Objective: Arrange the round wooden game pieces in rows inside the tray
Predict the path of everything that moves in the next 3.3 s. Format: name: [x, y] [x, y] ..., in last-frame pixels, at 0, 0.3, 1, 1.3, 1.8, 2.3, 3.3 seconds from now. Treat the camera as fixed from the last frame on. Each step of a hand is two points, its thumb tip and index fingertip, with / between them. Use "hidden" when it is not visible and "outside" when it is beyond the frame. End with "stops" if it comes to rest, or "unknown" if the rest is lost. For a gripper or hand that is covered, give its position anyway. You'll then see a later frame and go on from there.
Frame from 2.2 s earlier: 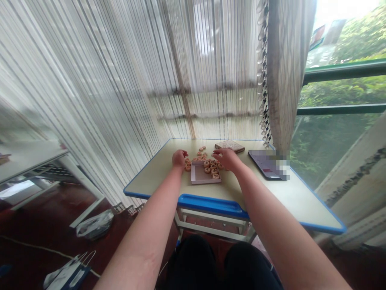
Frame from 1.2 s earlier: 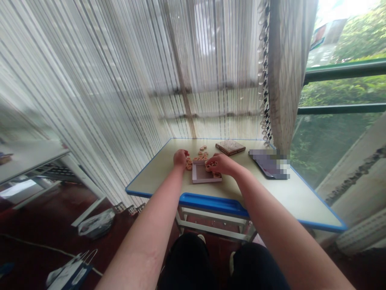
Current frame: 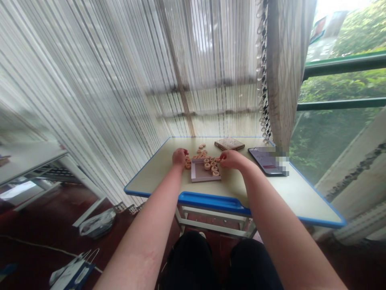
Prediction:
round wooden game piece: [221, 160] [222, 160] [202, 171] [205, 170] [206, 171] stops
right hand: [222, 163]/[220, 161] [223, 165]/[221, 162] [203, 177]/[201, 175] [208, 175]/[203, 173] [208, 178]/[204, 175] [211, 176]/[207, 178] [212, 175]/[207, 177]

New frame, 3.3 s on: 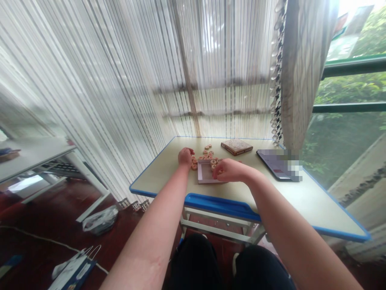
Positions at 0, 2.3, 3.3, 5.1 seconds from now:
left hand: [189, 152]/[194, 151] [193, 158]/[193, 158] [210, 153]/[209, 152] [186, 149]/[190, 154]

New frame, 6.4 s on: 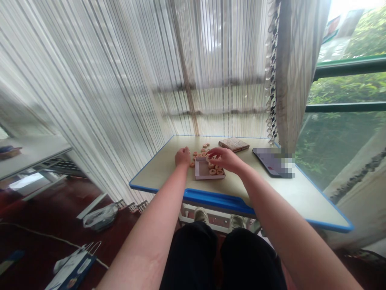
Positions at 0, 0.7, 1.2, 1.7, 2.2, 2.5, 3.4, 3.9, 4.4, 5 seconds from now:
right hand: [211, 161]/[208, 155] [205, 172]/[203, 172] [205, 170]/[203, 168] [205, 171]/[203, 170] [207, 169]/[205, 170] [208, 167]/[206, 170] unknown

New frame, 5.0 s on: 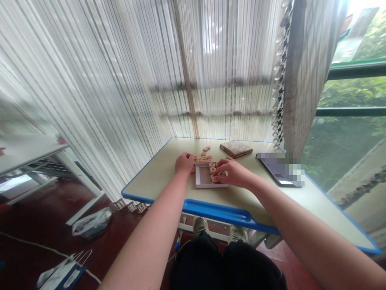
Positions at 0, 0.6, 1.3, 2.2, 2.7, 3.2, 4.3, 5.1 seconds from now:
left hand: [191, 156]/[192, 158] [204, 164]/[201, 153] [211, 182]/[209, 161] [188, 155]/[189, 154] [210, 168]/[205, 159] [212, 178]/[207, 163] [202, 165]/[203, 158] [186, 161]/[189, 157]
right hand: [215, 178]/[213, 177] [218, 169]/[219, 167] [223, 161]/[226, 161] [213, 184]/[215, 178] [219, 172]/[214, 173] [220, 173]/[215, 178] [216, 179]/[214, 179] [217, 180]/[213, 179]

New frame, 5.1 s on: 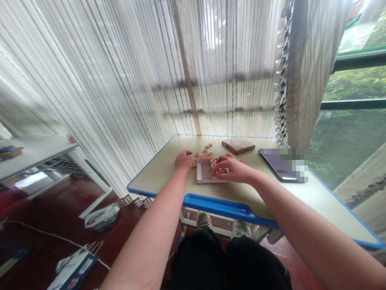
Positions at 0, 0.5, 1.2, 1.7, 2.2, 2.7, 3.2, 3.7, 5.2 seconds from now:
round wooden game piece: hidden [232, 156] [234, 157] [215, 167] [214, 170] [215, 170] [218, 176] stops
right hand: [217, 175]/[214, 175] [238, 161]/[232, 156] [228, 159]/[227, 154] [214, 170]/[212, 167] [217, 169]/[213, 169] [216, 170]/[214, 169] [234, 155]/[229, 151] [240, 164]/[235, 159] [222, 157]/[224, 164]

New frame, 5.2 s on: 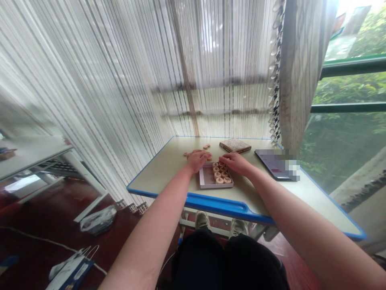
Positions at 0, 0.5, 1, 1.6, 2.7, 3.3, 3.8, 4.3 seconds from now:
left hand: [207, 154]/[209, 157] [202, 157]/[202, 157] [201, 159]/[201, 157] [205, 160]/[204, 159] [198, 157]/[201, 157] [204, 158]/[201, 158] [203, 159]/[201, 158] [202, 153]/[200, 151]

